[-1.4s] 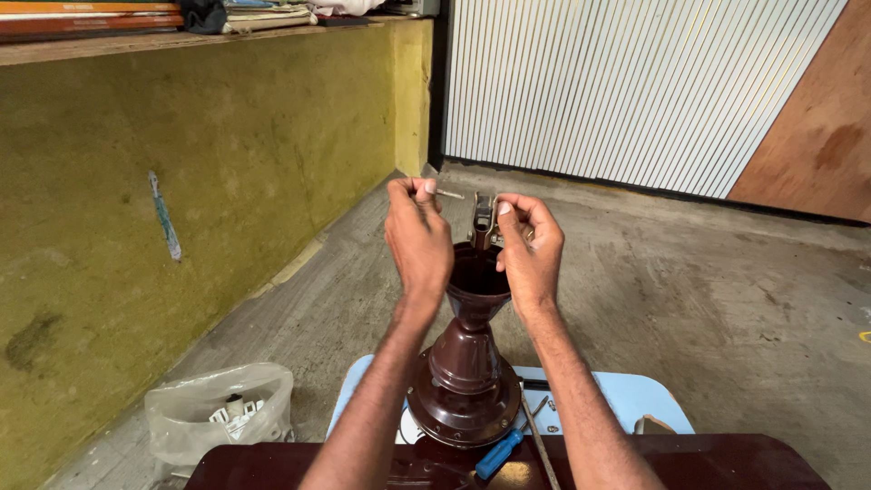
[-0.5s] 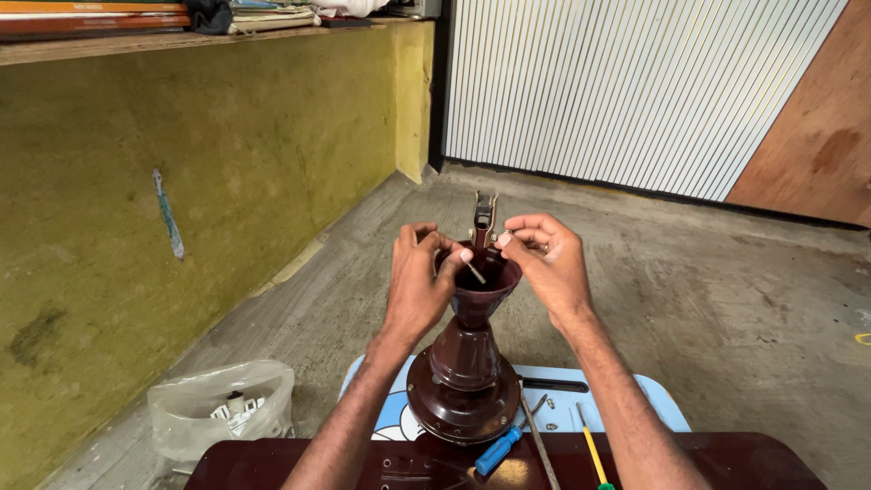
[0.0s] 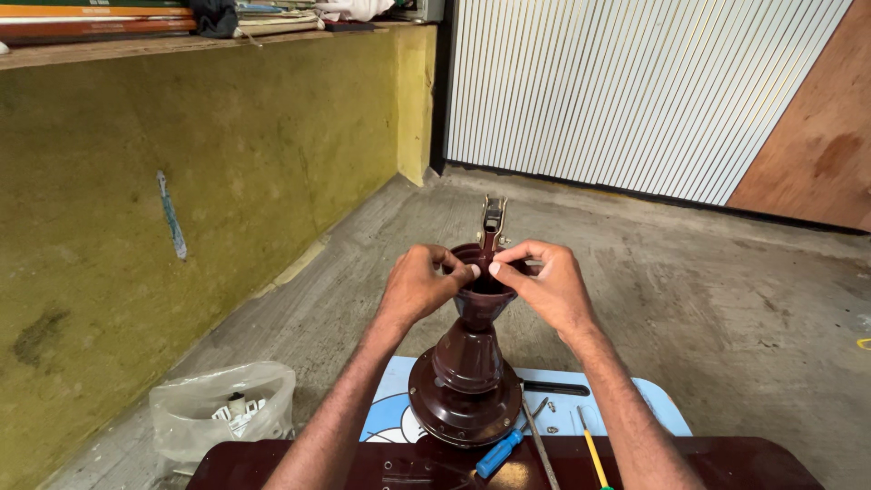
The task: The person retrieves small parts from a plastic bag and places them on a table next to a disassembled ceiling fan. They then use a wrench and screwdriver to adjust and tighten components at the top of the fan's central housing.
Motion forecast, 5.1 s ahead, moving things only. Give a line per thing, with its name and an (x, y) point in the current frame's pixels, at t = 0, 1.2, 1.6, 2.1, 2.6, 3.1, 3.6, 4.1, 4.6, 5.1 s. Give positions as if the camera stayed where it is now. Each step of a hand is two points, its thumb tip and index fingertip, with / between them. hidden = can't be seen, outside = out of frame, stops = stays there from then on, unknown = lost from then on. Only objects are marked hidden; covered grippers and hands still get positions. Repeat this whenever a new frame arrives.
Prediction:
black rubber bushing: (493, 215) (494, 208) (486, 205) (493, 203) (496, 200) (495, 195) (500, 194) (498, 191) (484, 163) (386, 257)
left hand: (472, 272)/(457, 274) (497, 217)/(493, 206) (489, 215)/(487, 202) (497, 215)/(486, 201) (496, 212)/(493, 202) (500, 205)/(494, 190) (505, 201)/(498, 188) (502, 197)/(494, 182) (501, 168)/(484, 169) (403, 255)/(396, 245)
right hand: (496, 268)/(497, 263) (484, 256)/(507, 222) (475, 260)/(494, 232) (496, 253)/(506, 233) (506, 241)/(509, 236) (505, 244)/(507, 237) (512, 251)/(509, 237) (511, 253)/(508, 238) (502, 253)/(500, 239) (494, 246)/(496, 244)

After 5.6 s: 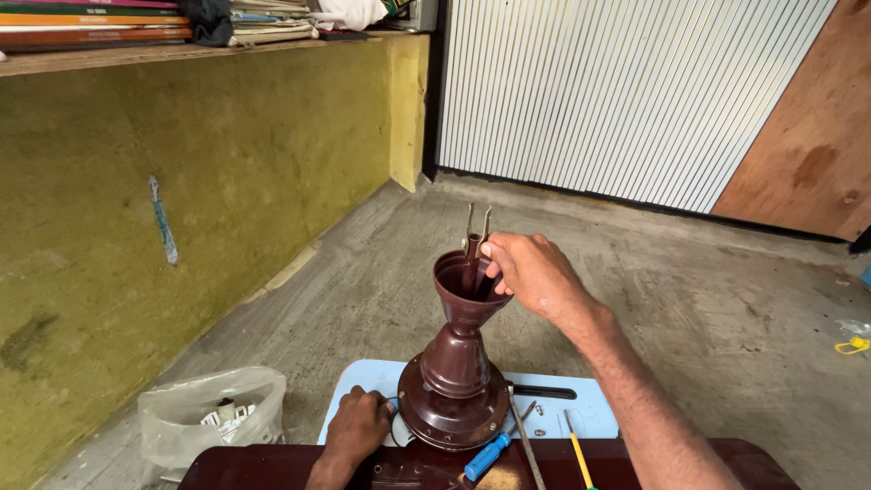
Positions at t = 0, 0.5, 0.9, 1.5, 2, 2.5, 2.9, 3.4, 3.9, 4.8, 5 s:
black rubber bushing: (385, 342) (389, 413) hidden hidden hidden hidden hidden hidden hidden hidden hidden
left hand: (393, 408)/(380, 405) (485, 238)/(476, 208) (486, 242)/(479, 247) (474, 240)/(474, 245) (482, 240)/(483, 242) (480, 239)/(481, 239) (478, 241)/(464, 238) (472, 241)/(465, 239) (484, 248)/(475, 240) (472, 242)/(478, 234) (469, 239)/(461, 242)

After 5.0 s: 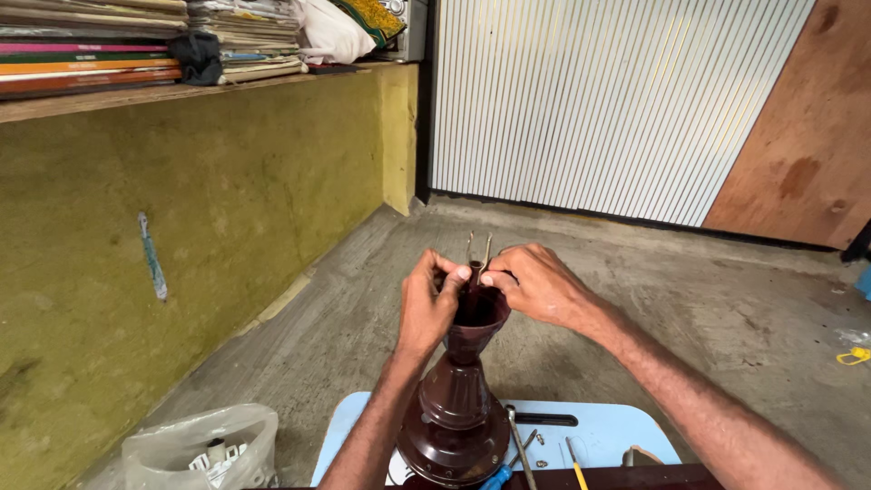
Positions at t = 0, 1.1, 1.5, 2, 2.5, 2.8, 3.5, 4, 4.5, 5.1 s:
left hand: (463, 269)/(456, 272) (455, 271)/(451, 270) (458, 274)/(459, 269) (459, 276)/(459, 276) (460, 276)/(460, 275) (460, 274)/(461, 267) (471, 274)/(465, 274) (479, 283)/(473, 271) (492, 288)/(482, 281) (486, 286)/(478, 283)
right hand: (484, 281)/(491, 283) (492, 283)/(491, 283) (489, 283)/(495, 283) (482, 280)/(488, 298) (487, 289)/(490, 291) (493, 288)/(496, 290) (488, 282)/(493, 292) (490, 283)/(490, 278) (589, 468)/(589, 463) (575, 485)/(577, 461)

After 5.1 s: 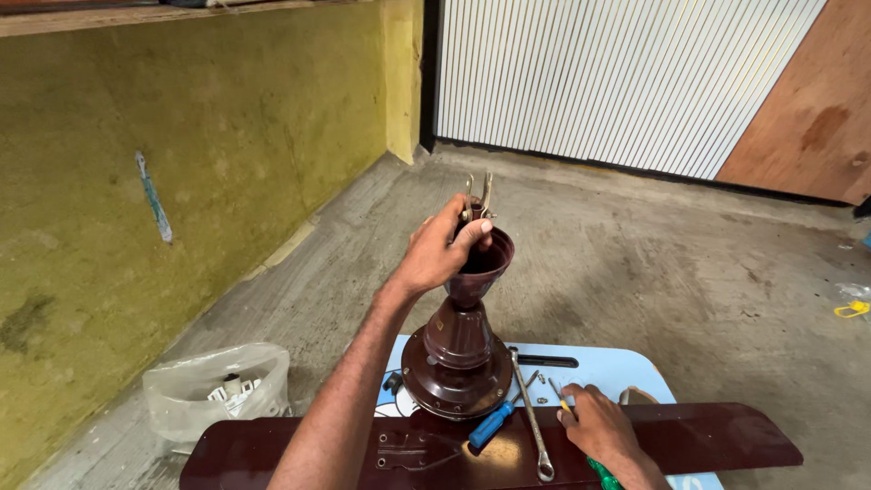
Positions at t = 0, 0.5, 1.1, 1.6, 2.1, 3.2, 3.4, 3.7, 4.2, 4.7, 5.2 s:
left hand: (488, 223)/(479, 221) (486, 224)/(477, 223) (489, 229)/(480, 219) (489, 232)/(480, 216) (475, 213)/(467, 198) (481, 213)/(470, 206) (488, 215)/(476, 211) (490, 218)/(478, 207) (491, 221)/(483, 199) (484, 211)/(484, 186) (484, 211)/(488, 197)
right hand: (564, 416)/(568, 395) (525, 412)/(522, 397) (478, 437)/(484, 425) (526, 298)/(519, 291) (489, 217)/(493, 221) (488, 221)/(487, 224) (495, 220)/(495, 220) (498, 222)/(493, 217) (498, 222)/(495, 207) (488, 217)/(494, 231) (492, 225)/(505, 231)

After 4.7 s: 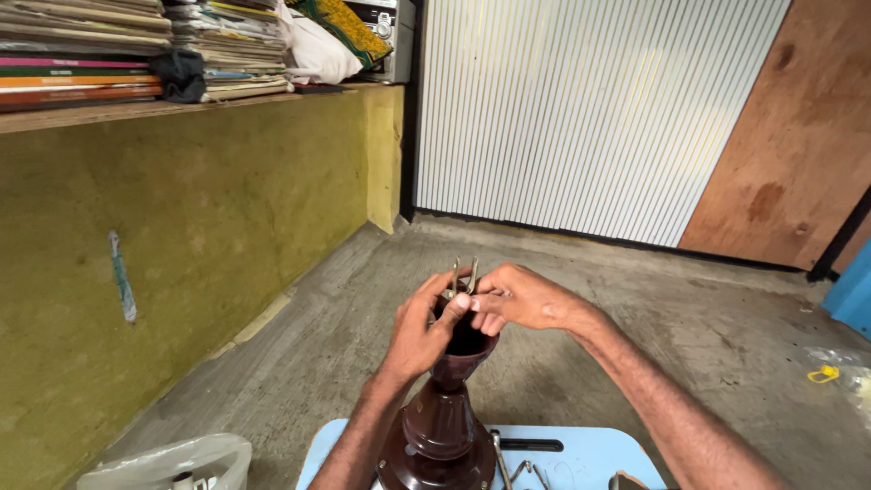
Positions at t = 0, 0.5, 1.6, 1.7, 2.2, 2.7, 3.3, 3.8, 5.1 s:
left hand: (465, 294)/(465, 268) (465, 293)/(469, 278) (447, 290)/(447, 297) (447, 291)/(448, 300) (465, 303)/(462, 287) (463, 303)/(458, 286) (462, 300)/(451, 286) (449, 290)/(445, 293) (452, 285)/(448, 290)
right hand: (469, 297)/(476, 311) (474, 307)/(486, 312) (471, 303)/(479, 304) (473, 306)/(481, 306) (480, 300)/(479, 308) (480, 303)/(473, 301) (475, 303)/(475, 291) stops

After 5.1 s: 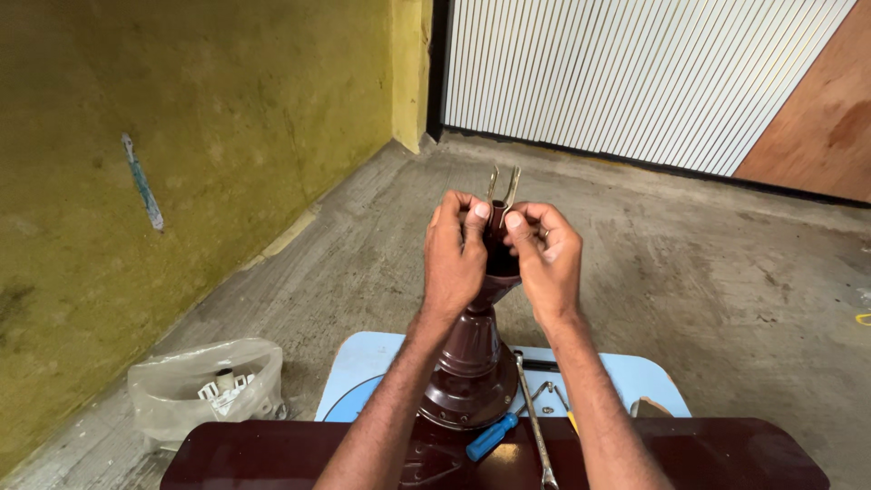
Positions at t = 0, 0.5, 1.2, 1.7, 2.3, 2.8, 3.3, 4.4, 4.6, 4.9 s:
left hand: (482, 202)/(476, 208) (495, 204)/(482, 209) (509, 220)/(494, 216) (489, 209)/(495, 207) (486, 207)/(494, 199) (489, 187)/(500, 170) (491, 173)/(494, 166) (497, 174)/(496, 187) stops
right hand: (510, 217)/(509, 215) (513, 209)/(508, 216) (508, 214)/(508, 216) (520, 216)/(515, 222) (513, 218)/(516, 231) (516, 220)/(518, 227) (509, 178)/(509, 164) (512, 214)/(512, 229) (518, 218)/(517, 224) (520, 207)/(520, 196)

